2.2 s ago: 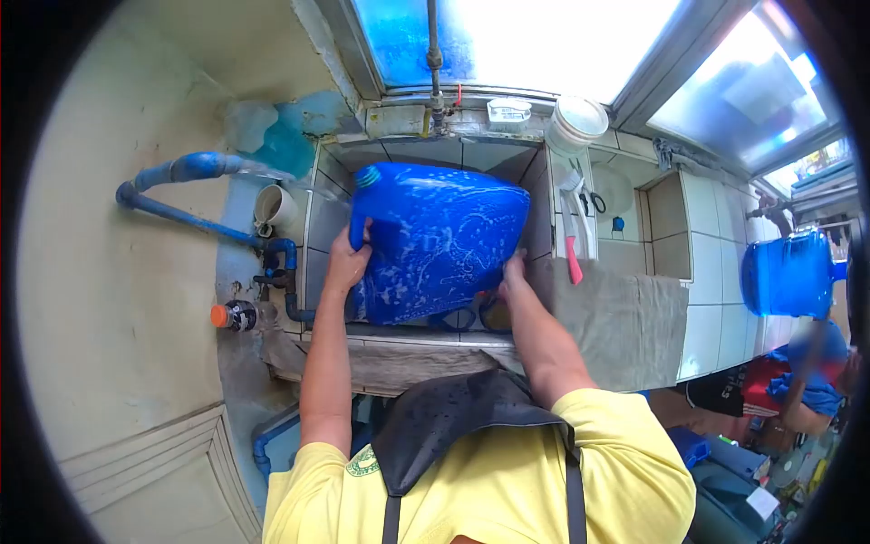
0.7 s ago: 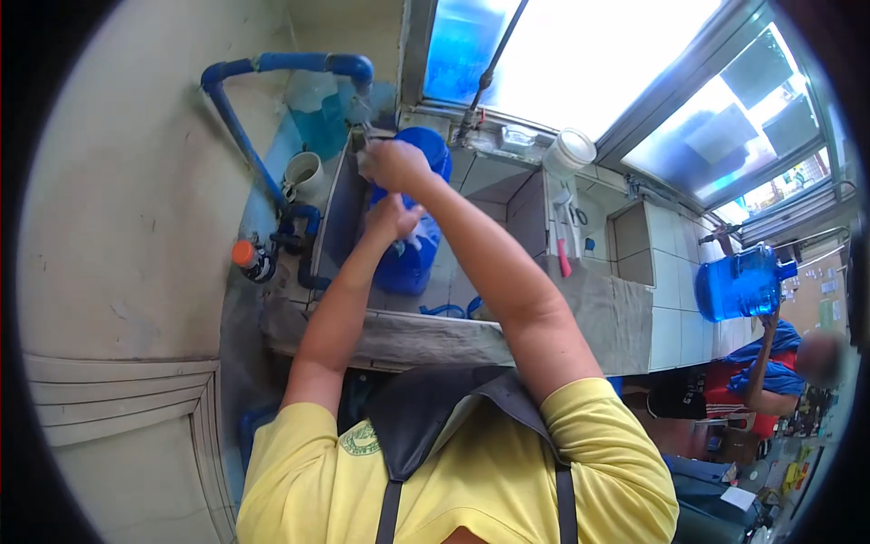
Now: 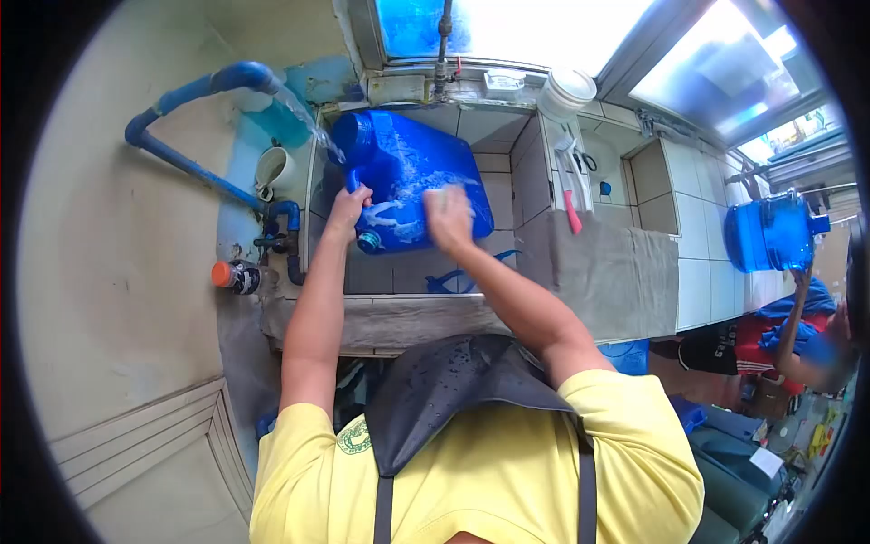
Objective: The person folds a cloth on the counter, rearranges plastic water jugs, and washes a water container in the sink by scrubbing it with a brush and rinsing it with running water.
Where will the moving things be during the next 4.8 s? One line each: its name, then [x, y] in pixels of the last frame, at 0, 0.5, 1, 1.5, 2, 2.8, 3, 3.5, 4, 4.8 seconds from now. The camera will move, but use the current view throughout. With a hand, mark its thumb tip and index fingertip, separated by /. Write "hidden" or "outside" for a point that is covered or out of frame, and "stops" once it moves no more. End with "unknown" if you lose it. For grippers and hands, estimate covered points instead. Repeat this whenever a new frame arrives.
blue plastic water jug with handle: [415, 184] [438, 174] [425, 205] [432, 215] [427, 216] [401, 184] [404, 186] [386, 188] [393, 180] [393, 200]
round blue screw cap: [353, 137] [374, 123] [351, 160] [404, 263] [399, 263] [442, 150] [445, 140] [432, 117] [434, 103] [348, 138]
pale yellow-green sponge cloth: [438, 197] [426, 171] [500, 220] [493, 163] [501, 160] [560, 85] hidden hidden hidden hidden
left hand: [371, 193]/[372, 192] [381, 191]/[384, 182] [350, 231]/[352, 219] [363, 247]/[364, 248] [361, 246]/[363, 248] [355, 150]/[344, 130] [363, 145]/[348, 132] [359, 141]/[342, 126] [386, 148]/[367, 150] [363, 151]/[358, 120]
right hand: [430, 199]/[449, 189] [431, 178]/[444, 153] [510, 193]/[486, 205] [499, 158]/[500, 160] [499, 167]/[502, 166] [563, 66]/[581, 71] [448, 78]/[459, 80] [279, 110]/[290, 130] [326, 98]/[319, 117] [402, 197]/[397, 170]

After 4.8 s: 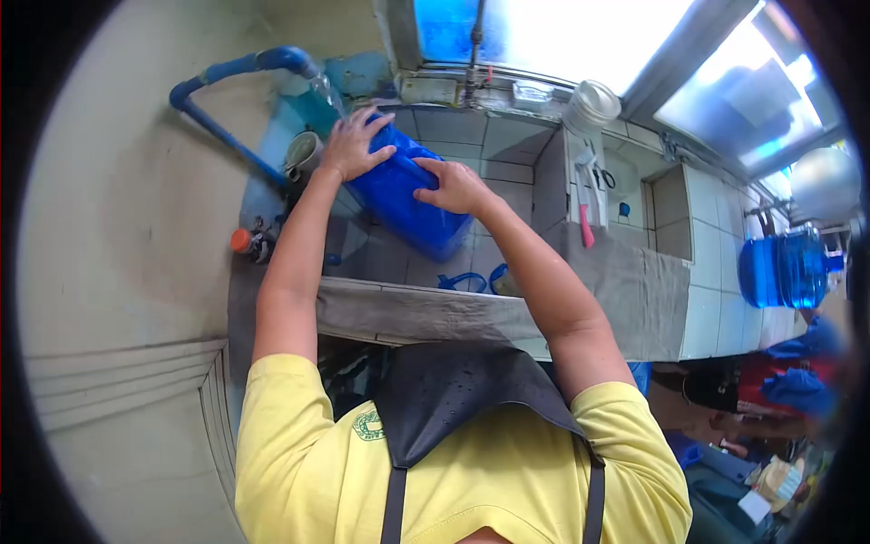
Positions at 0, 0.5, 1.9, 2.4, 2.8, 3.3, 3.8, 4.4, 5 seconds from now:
blue plastic water jug with handle: [412, 193] [415, 194] [421, 184] [410, 186] [410, 186] [426, 179] [390, 189] [384, 193] [377, 193]
round blue screw cap: [377, 131] [364, 139] [365, 114] [368, 111] [373, 114] [449, 104] [622, 270] stops
white long-handled scrub brush: [593, 181] [593, 181] [593, 181] [593, 181] [593, 181] [593, 181] [593, 181] [585, 151] [411, 131]
left hand: [390, 145]/[389, 115] [369, 129]/[348, 145] [372, 96]/[366, 93] [344, 108]/[341, 93] [361, 100]/[367, 91] [400, 119]/[379, 99] [389, 142]/[382, 107] [390, 188]/[375, 186] [384, 189]/[383, 185]
right hand: [421, 191]/[419, 165] [407, 197]/[412, 186] [409, 138]/[420, 134] [376, 119]/[371, 130] [382, 134]/[381, 142] [478, 135]/[471, 97] [647, 259]/[645, 253] [593, 181]/[598, 182] [425, 146]/[424, 139]

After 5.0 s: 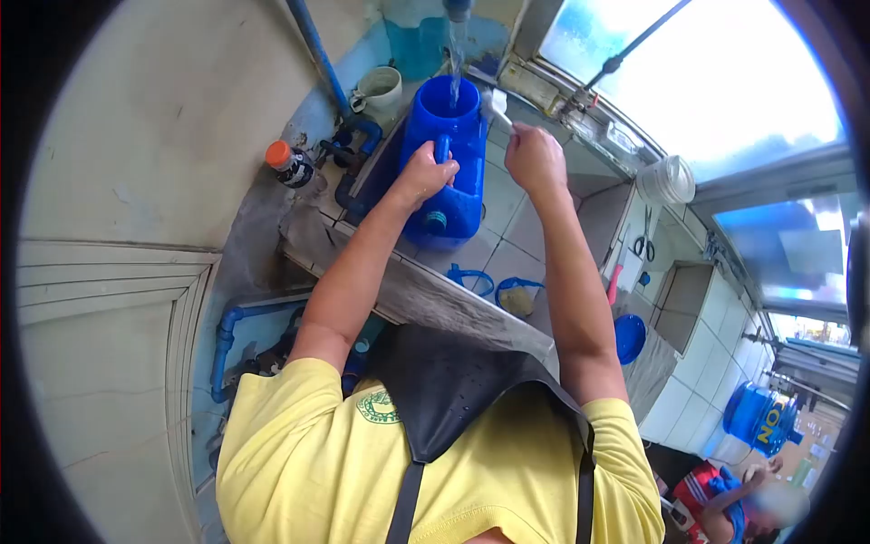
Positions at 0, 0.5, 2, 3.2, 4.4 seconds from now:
white long-handled scrub brush: [507, 122] [469, 125] [429, 114] [512, 122] [467, 104]
left hand: [451, 164]/[451, 160] [428, 180]/[427, 173] [491, 174]/[473, 173] stops
right hand: [516, 145]/[516, 137] [488, 138]/[492, 142] [459, 99]/[459, 96] [529, 144]/[532, 145] [483, 79]/[492, 80]

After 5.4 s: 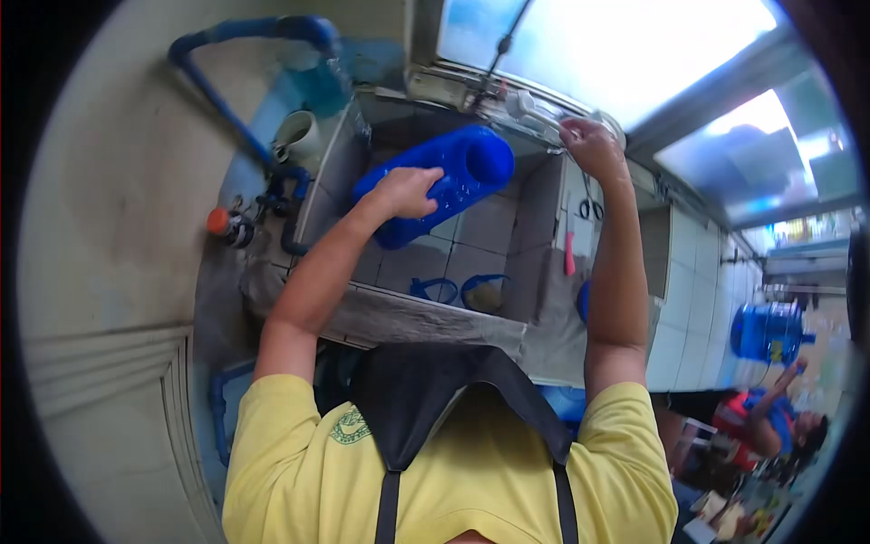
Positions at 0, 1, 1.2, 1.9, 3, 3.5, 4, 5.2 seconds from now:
blue plastic water jug with handle: [432, 186] [440, 195] [437, 192] [394, 202] [491, 146] [452, 206] [482, 181] [411, 179]
white long-handled scrub brush: [546, 120] [516, 213] [526, 214] [585, 209] hidden [578, 211] stops
left hand: [429, 200]/[430, 184] [411, 231]/[417, 221] [411, 223]/[415, 213] [394, 171]/[390, 188] [360, 233]/[358, 183] [390, 152]/[382, 167] [408, 185]/[417, 179] [463, 188]/[470, 170]
right hand: [566, 131]/[564, 127] [539, 239]/[536, 223] [551, 240]/[548, 224] [573, 223]/[581, 216] [642, 168]/[604, 168] [564, 195]/[535, 204] [639, 99]/[590, 89] [366, 114]/[370, 109]

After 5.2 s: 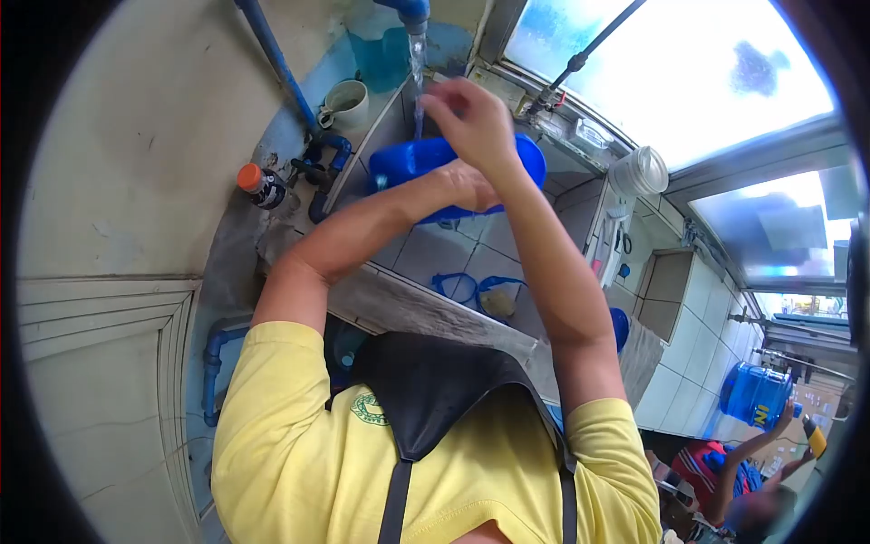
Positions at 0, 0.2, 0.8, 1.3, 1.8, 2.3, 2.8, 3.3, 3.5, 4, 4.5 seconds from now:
blue plastic water jug with handle: [455, 174] [462, 180] [464, 183] [475, 190] [536, 160] [500, 219] [445, 195] [433, 194] [434, 196] [433, 197] [428, 192]
white long-handled scrub brush: [613, 238] [613, 238] [613, 238] [613, 238] [613, 238] [613, 238] [613, 238] [615, 235] [616, 234] [624, 175] [416, 136]
left hand: [506, 195]/[516, 178] [495, 166]/[503, 147] [441, 99]/[419, 117] [457, 111]/[452, 110] [408, 110]/[425, 110] [437, 121]/[446, 111] [436, 206]/[406, 210] [452, 140]/[447, 97] [459, 149]/[455, 103] [453, 163]/[381, 129] [454, 180]/[385, 160]
right hand: [433, 101]/[436, 96] [400, 48]/[392, 64] [447, 145]/[475, 161] [467, 154]/[491, 166] [651, 243]/[614, 227] [541, 188]/[533, 222] [394, 73]/[394, 86] [602, 216]/[607, 211] [613, 252]/[617, 258] [621, 209]/[620, 203] [454, 151]/[460, 153]

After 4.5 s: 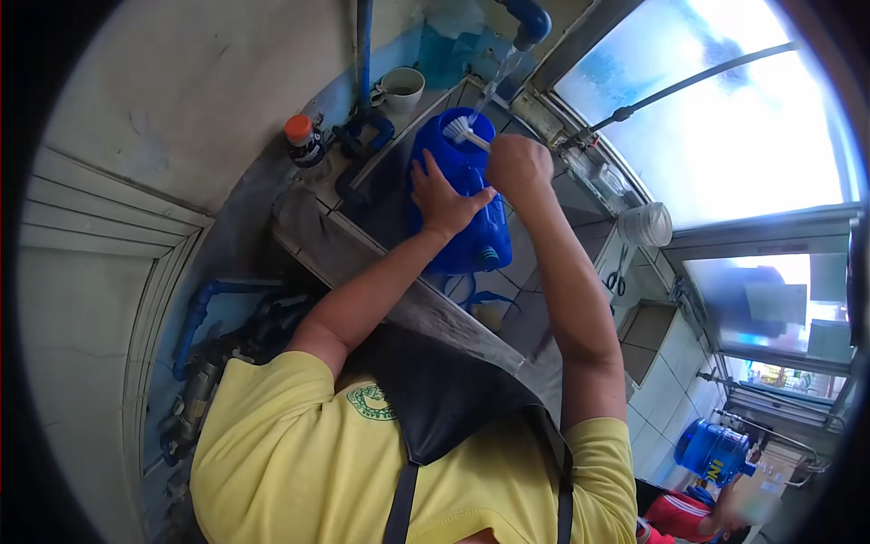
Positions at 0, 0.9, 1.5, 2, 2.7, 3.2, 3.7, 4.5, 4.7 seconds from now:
blue plastic water jug with handle: [459, 194] [457, 196] [465, 195] [455, 176] [461, 178] [554, 209] [521, 233] [563, 162] [569, 165]
white long-handled scrub brush: [474, 139] [491, 113] [518, 156] [536, 180] [614, 278] [610, 289] stops
left hand: [487, 190]/[426, 154] [488, 190]/[426, 154] [490, 192]/[426, 153] [468, 164]/[438, 123] [503, 132]/[476, 134] [576, 204]/[565, 187] [516, 183]/[506, 182] [469, 172]/[489, 163] [460, 146]/[479, 149]
right hand: [500, 163]/[503, 166] [519, 123]/[525, 126] [522, 180]/[522, 179] [544, 205]/[547, 202] [602, 286]/[613, 284] [619, 262]/[592, 246] [608, 268]/[579, 256] [743, 214]/[683, 150] [748, 242]/[693, 181]

